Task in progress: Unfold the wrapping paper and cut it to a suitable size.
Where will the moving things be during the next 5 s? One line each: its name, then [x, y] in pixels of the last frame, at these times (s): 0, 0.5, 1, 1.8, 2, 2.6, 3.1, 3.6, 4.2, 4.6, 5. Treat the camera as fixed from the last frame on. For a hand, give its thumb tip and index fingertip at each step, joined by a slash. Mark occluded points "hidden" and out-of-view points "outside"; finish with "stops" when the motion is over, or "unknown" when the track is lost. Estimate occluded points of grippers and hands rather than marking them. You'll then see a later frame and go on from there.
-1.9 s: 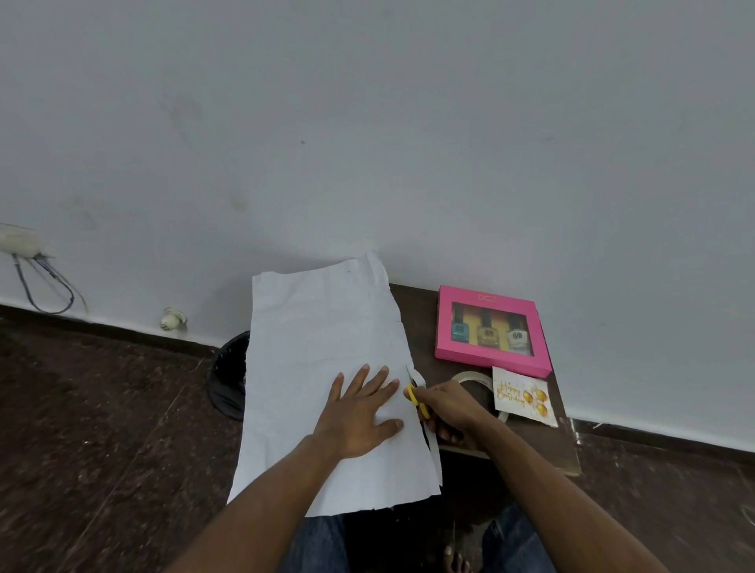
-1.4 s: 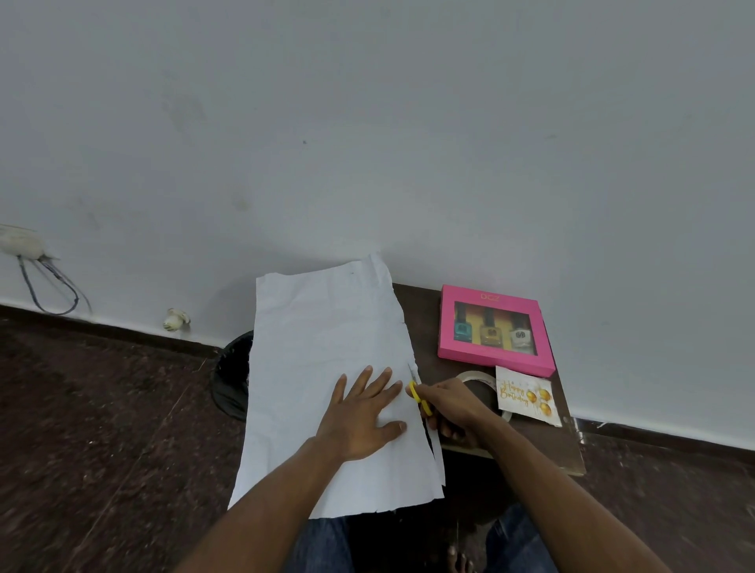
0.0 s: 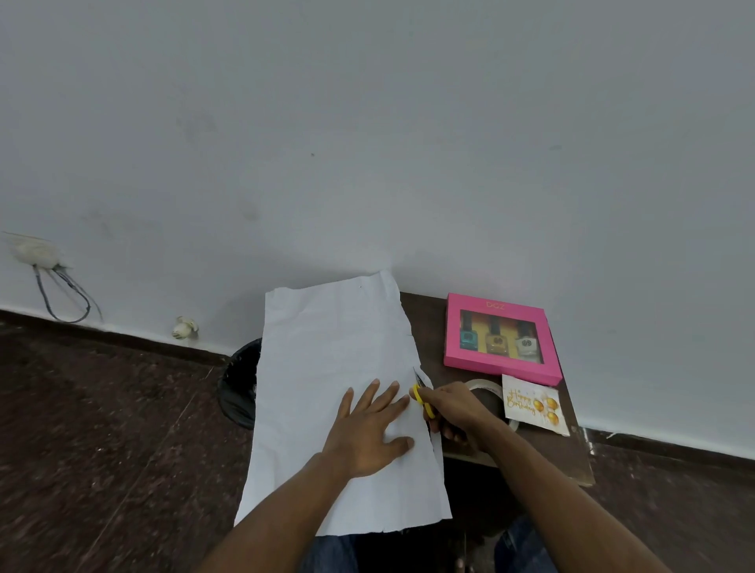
white wrapping paper sheet: [341, 402] [340, 402] [341, 409] [342, 412] [342, 412] [342, 413] [342, 415] stops
left hand: [412, 434]/[407, 391] [408, 396]/[405, 370] [407, 412]/[402, 373] [408, 414]/[403, 376] [408, 414]/[403, 375] [409, 415]/[403, 377] [409, 420]/[404, 380] [409, 422]/[404, 381] [408, 426]/[405, 385] stops

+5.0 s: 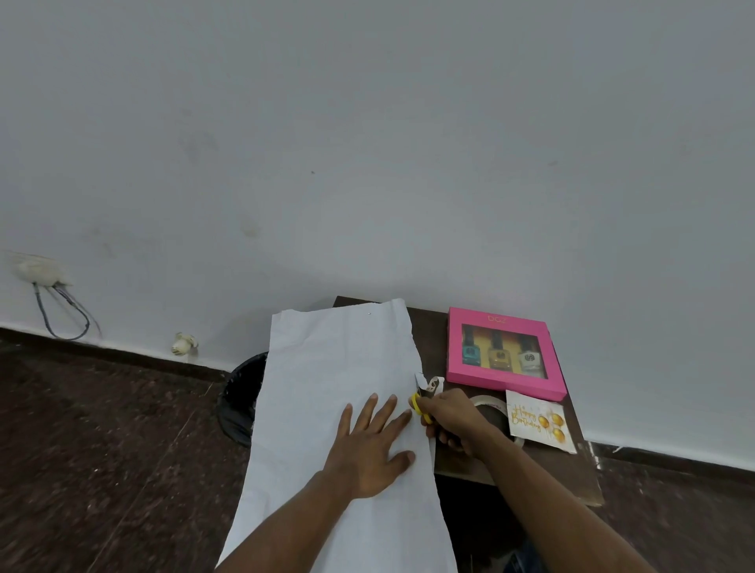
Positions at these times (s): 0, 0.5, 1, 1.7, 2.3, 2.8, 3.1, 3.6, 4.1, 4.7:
yellow-handled scissors: [419, 401] [419, 398] [418, 400] [421, 397] [419, 400] [420, 398] [420, 396] [418, 390] [418, 385] [417, 381]
left hand: [413, 449]/[407, 406] [412, 450]/[407, 407] [414, 454]/[410, 410] [409, 404]/[399, 366] [406, 412]/[399, 371] [406, 414]/[400, 372] stops
right hand: [414, 398]/[422, 425] [413, 395]/[422, 422] [413, 394]/[422, 422] [416, 392]/[424, 422] [414, 395]/[424, 425] [415, 394]/[423, 423] [414, 391]/[423, 421] [413, 387]/[424, 415] [414, 382]/[422, 408] [413, 377]/[422, 402]

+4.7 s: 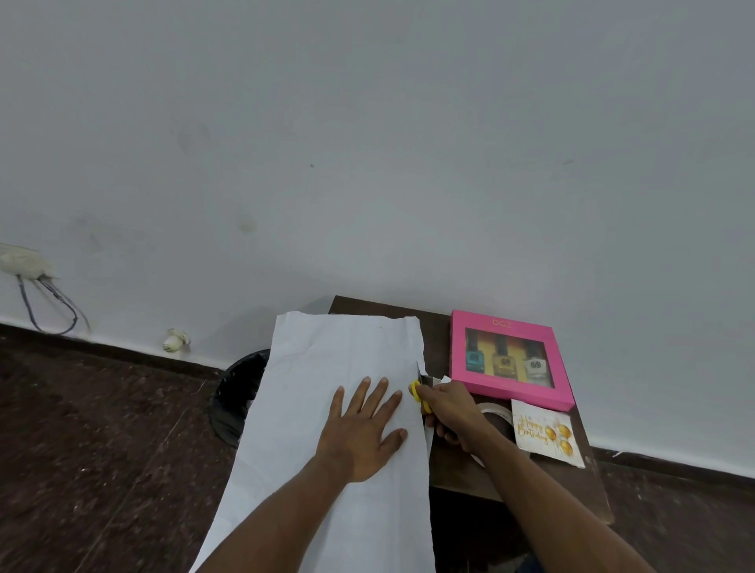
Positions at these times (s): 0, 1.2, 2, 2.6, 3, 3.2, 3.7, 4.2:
white wrapping paper sheet: [333, 454] [334, 450] [334, 447] [333, 446] [335, 442] [335, 435] stops
yellow-handled scissors: [419, 389] [418, 379] [417, 367] stops
left hand: [408, 430]/[401, 384] [408, 436]/[402, 390] [408, 436]/[402, 391] [408, 437]/[402, 391] [404, 388]/[395, 357] [410, 377]/[403, 343] stops
right hand: [414, 385]/[423, 411] [412, 375]/[420, 402] [414, 362]/[421, 389] stops

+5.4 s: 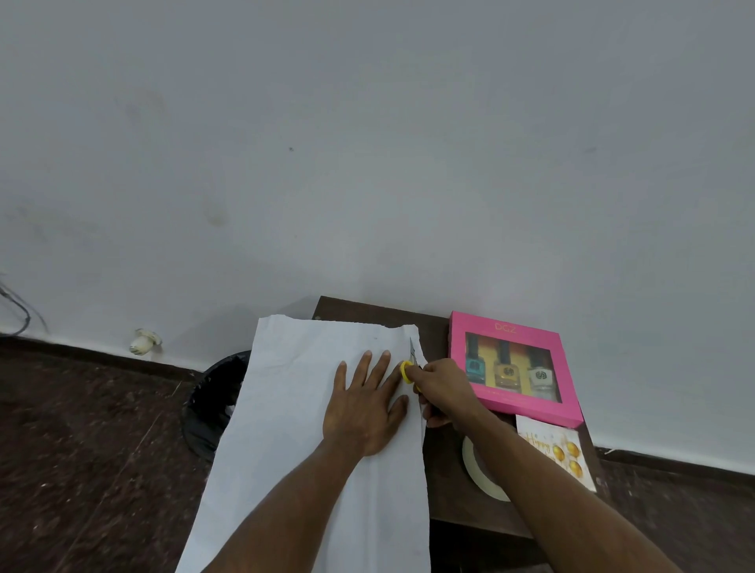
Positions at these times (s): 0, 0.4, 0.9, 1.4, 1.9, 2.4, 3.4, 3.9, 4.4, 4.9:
white wrapping paper sheet: [323, 454] [323, 454] [322, 452] [323, 447] [324, 449] [324, 449] [320, 454] [341, 466] stops
yellow-handled scissors: [409, 369] [410, 367] [409, 361] [408, 354] [410, 344] [416, 346] [423, 360] [504, 378] [511, 378] [511, 378]
thin wrapping paper strip: hidden hidden hidden hidden [431, 332] [431, 332] [431, 332] [431, 332] [431, 332] [435, 362]
right hand: [407, 365]/[414, 390] [408, 364]/[418, 384] [406, 359]/[418, 379] [405, 352]/[415, 370] [407, 343]/[416, 364] [413, 345]/[422, 365] [418, 358]/[433, 384] [498, 376]/[521, 382] [475, 336]/[476, 348] [418, 320]/[415, 323]

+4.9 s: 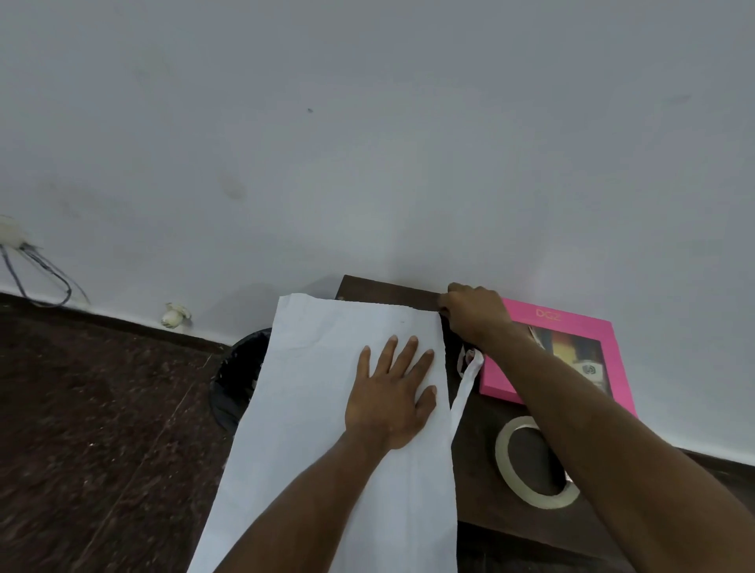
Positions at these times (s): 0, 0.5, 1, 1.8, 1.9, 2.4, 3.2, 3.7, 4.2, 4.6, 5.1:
thin wrapping paper strip: [471, 359] [474, 375] [498, 409] [541, 401] [539, 424] [522, 468] [519, 455] [525, 466] [510, 470] [487, 444] [506, 469]
left hand: [437, 384]/[430, 342] [436, 384]/[428, 342] [435, 386]/[427, 343] [481, 381]/[481, 343] [476, 384]/[481, 361] [442, 383]/[454, 391] [449, 389]/[451, 385] [451, 399]/[456, 363] [439, 387]/[447, 382] [427, 376]/[431, 373] [449, 395]/[449, 381]
right hand: [449, 304]/[446, 306] [467, 345]/[461, 343] [469, 369]/[454, 362] [474, 369]/[477, 379] [468, 378]/[469, 385] [463, 377]/[460, 375] [458, 380]/[448, 392] [459, 385]/[455, 392] [449, 385]/[462, 392] [448, 392]/[437, 379] [458, 394]/[459, 392]

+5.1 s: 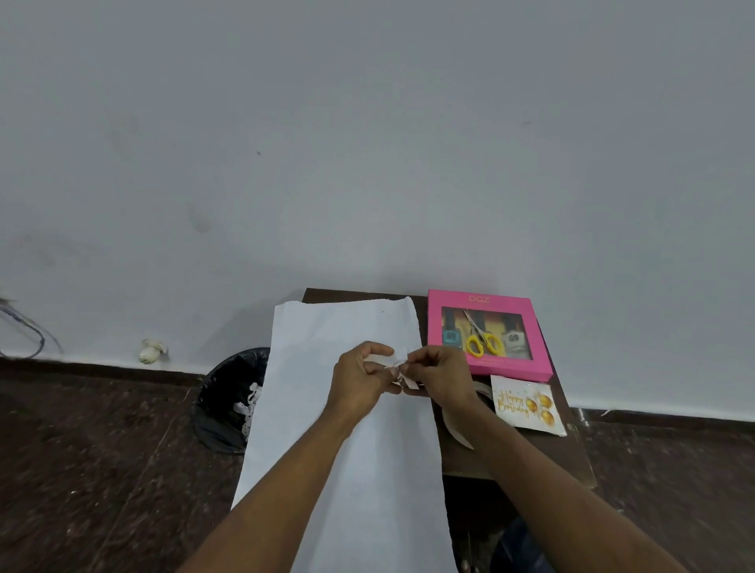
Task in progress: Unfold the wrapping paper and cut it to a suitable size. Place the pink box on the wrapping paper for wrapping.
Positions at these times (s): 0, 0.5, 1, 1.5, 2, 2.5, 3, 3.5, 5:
white wrapping paper sheet: [346, 439] [346, 439] [351, 432] [346, 428] [409, 407] [432, 406] [434, 399] [441, 399] [388, 400]
thin wrapping paper strip: [398, 371] [392, 362] [349, 307] [303, 298] [312, 298] [328, 307] [340, 304] [335, 307] hidden
left hand: [396, 368]/[395, 357] [389, 363]/[391, 362] [333, 316]/[348, 318] [299, 301]/[302, 304] [302, 299]/[303, 296] [309, 298]/[309, 288] [335, 309]/[340, 296] [322, 319]/[330, 296] [270, 334]/[261, 333]
right hand: [405, 368]/[405, 366] [399, 362]/[394, 356] [399, 327]/[415, 302] [394, 337]/[406, 295] [466, 283]/[463, 269] [486, 287]/[478, 274] [488, 289]/[479, 276] [496, 287]/[487, 274] [470, 323]/[474, 309]

